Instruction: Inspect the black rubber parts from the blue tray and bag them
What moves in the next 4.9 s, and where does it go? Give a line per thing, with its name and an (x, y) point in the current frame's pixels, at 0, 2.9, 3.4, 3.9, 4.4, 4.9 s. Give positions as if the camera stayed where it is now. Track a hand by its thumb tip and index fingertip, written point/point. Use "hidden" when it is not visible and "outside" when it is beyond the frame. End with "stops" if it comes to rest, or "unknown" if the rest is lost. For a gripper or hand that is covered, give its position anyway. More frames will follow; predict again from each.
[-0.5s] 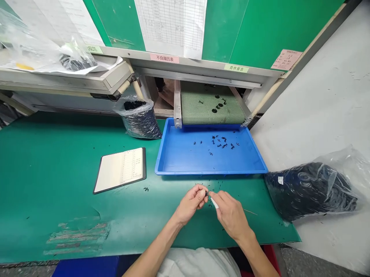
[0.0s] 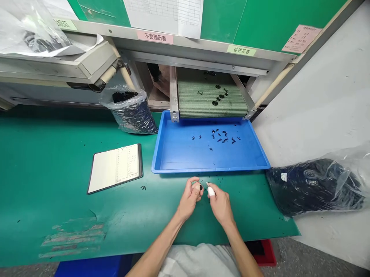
bunch of black rubber discs: (200, 187) hidden hidden hidden (194, 197) hidden
black rubber disc: hidden hidden hidden (229, 103) (201, 184) (192, 203)
left hand: (199, 186)/(201, 183) (185, 186)/(190, 188) unknown

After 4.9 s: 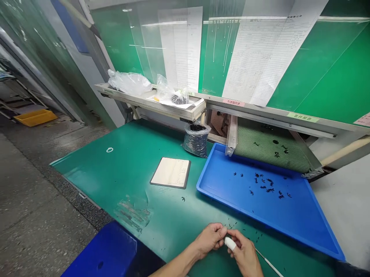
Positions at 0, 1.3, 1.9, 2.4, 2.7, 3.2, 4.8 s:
black-covered notebook: (171, 172) (180, 173) (179, 172) (180, 166) (179, 165) (178, 161) (178, 161)
bunch of black rubber discs: hidden (179, 200) (175, 198) (177, 205) (179, 210) (208, 213) hidden
left hand: (228, 227)/(225, 237) (177, 178)/(176, 179) (176, 178)/(171, 177) (178, 168)/(173, 163) (183, 180)/(181, 173) (196, 189)/(197, 192) unknown
right hand: (229, 241)/(224, 235) (182, 196)/(186, 186) (178, 197)/(184, 186) unknown

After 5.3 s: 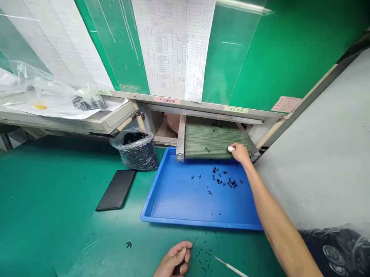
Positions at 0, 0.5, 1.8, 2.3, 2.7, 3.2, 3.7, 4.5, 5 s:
bunch of black rubber discs: (177, 269) (186, 270) hidden hidden hidden hidden outside hidden hidden
black rubber disc: (233, 147) (195, 254) hidden hidden hidden hidden hidden hidden hidden
black rubber disc: hidden hidden (220, 124) (224, 136) (212, 206) outside outside hidden hidden
left hand: (186, 247)/(189, 245) (193, 245)/(193, 256) unknown
right hand: (232, 152)/(228, 149) (196, 258)/(196, 259) (226, 130)/(223, 125) (225, 136)/(223, 133) (213, 208)/(211, 201) outside outside (223, 134)/(219, 130) (220, 130)/(216, 126)

